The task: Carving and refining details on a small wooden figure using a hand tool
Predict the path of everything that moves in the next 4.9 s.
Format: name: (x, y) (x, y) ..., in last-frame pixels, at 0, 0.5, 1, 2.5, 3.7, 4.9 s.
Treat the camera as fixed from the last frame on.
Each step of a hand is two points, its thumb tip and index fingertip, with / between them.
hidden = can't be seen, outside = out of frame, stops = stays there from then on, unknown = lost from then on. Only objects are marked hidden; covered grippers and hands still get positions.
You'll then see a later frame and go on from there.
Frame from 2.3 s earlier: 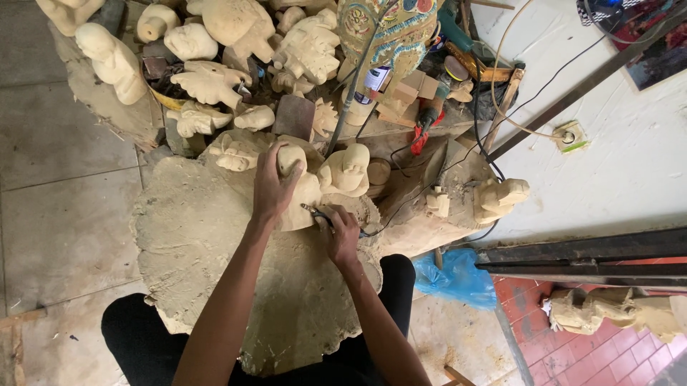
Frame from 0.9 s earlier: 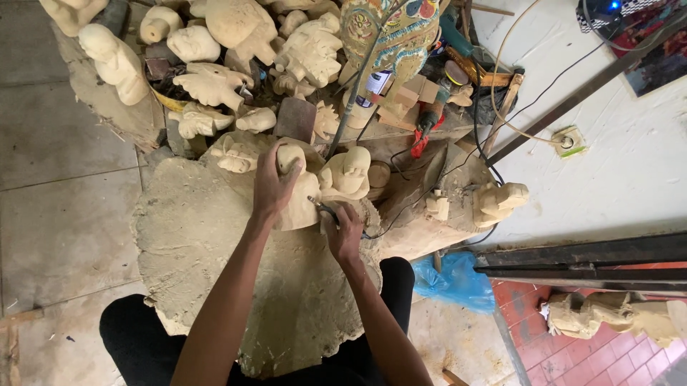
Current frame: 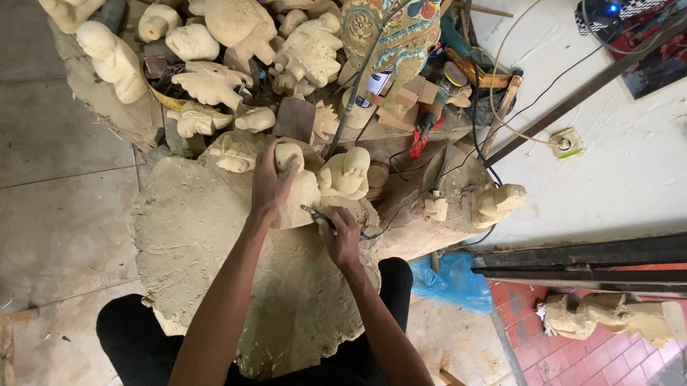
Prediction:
black corded rotary carving tool: (331, 222) (336, 217) (341, 210) (339, 209) (334, 214) (336, 214)
right hand: (317, 218)/(320, 212) (321, 212)/(325, 205) (330, 203)/(332, 196) (325, 201)/(328, 198) (319, 206)/(322, 202) (320, 206)/(324, 201)

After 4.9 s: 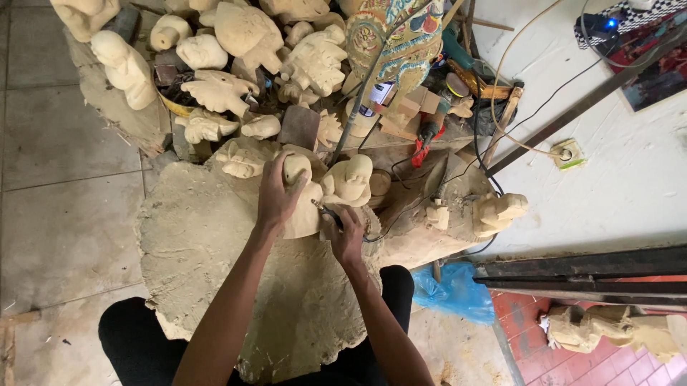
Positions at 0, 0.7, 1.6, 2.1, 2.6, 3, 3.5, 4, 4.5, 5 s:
black corded rotary carving tool: (338, 220) (341, 216) (338, 218) (342, 214) (344, 211) (342, 210) (342, 210) (341, 213) (343, 210) (348, 206)
right hand: (322, 212)/(326, 207) (325, 207)/(329, 205) (324, 209)/(325, 207) (328, 203)/(328, 202) (328, 199)/(329, 200) stops

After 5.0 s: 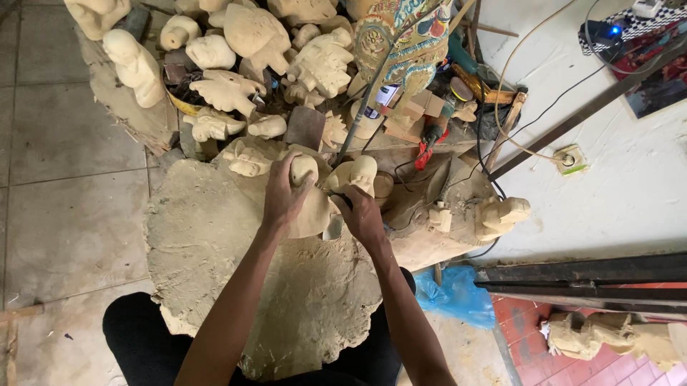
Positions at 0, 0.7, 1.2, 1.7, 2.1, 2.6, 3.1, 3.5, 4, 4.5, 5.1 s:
black corded rotary carving tool: (352, 206) (352, 206) (346, 207) (346, 210) (350, 204) (351, 202) (354, 203) (350, 207) (345, 210) (344, 213) (341, 216)
right hand: (329, 197)/(334, 195) (331, 197)/(336, 192) (325, 204)/(327, 197) (324, 210)/(326, 202) (330, 203)/(333, 197) (329, 200)/(333, 197) (333, 198)/(337, 195) (334, 198)/(335, 194) (328, 200)/(334, 203) (325, 204)/(330, 206) (324, 210)/(330, 211)

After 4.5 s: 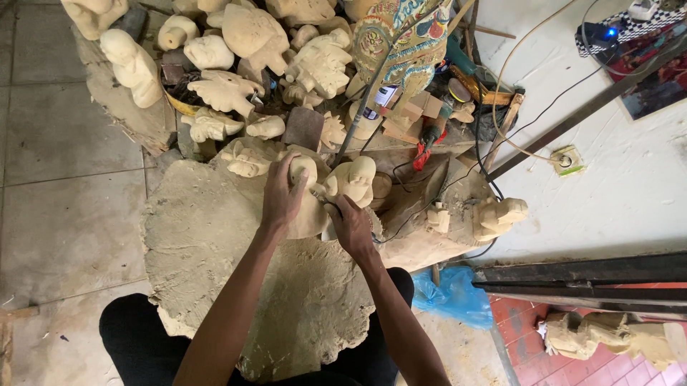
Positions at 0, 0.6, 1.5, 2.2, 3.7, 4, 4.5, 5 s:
black corded rotary carving tool: (342, 214) (340, 218) (337, 225) (340, 236) (342, 228) (342, 235) (341, 211) (339, 207)
left hand: (307, 171)/(298, 152) (306, 172)/(297, 152) (305, 169)/(296, 150) (306, 165)/(298, 147) (302, 163)/(291, 147) (301, 162)/(291, 147) (301, 164)/(294, 148) (295, 161)/(295, 149)
right hand: (324, 206)/(328, 207) (323, 211)/(328, 212) (317, 221)/(321, 221) (318, 232)/(318, 228) (325, 223)/(325, 222) (323, 235)/(323, 230) (324, 210)/(331, 205) (321, 203)/(326, 202)

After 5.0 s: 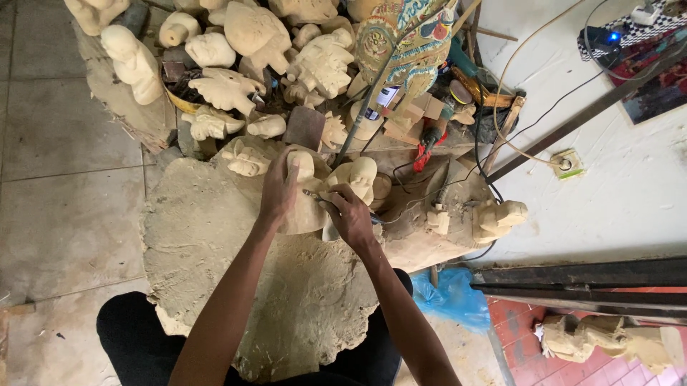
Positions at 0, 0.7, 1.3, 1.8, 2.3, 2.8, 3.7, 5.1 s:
black corded rotary carving tool: (339, 207) (341, 208) (342, 222) (339, 203) (339, 205) (340, 220) (338, 214) (338, 230)
right hand: (322, 202)/(327, 201) (323, 209)/(324, 202) (320, 224)/(323, 220) (320, 201)/(322, 195) (321, 204)/(322, 201) (317, 225)/(321, 222) (316, 216)/(319, 212) (315, 235)/(318, 232)

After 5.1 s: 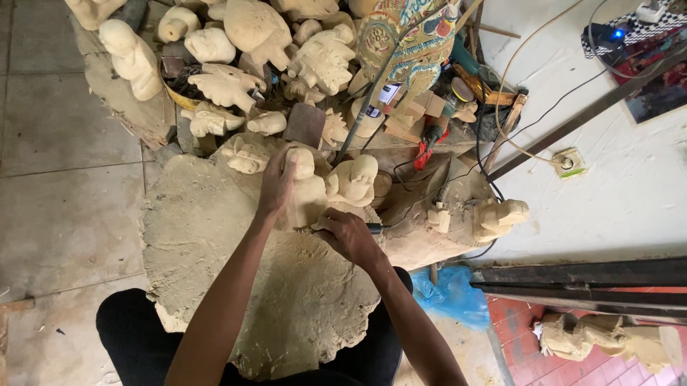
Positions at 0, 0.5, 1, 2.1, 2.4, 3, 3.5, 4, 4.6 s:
black corded rotary carving tool: (338, 228) (340, 230) (340, 204) (336, 222) (336, 207) (336, 209) (336, 225) (336, 216) (336, 225)
right hand: (315, 234)/(319, 231) (319, 232)/(322, 229) (323, 200)/(326, 197) (314, 228)/(319, 226) (314, 207)/(318, 203) (310, 211)/(315, 206) (311, 231)/(315, 226) (310, 219)/(312, 217) (308, 225)/(311, 223)

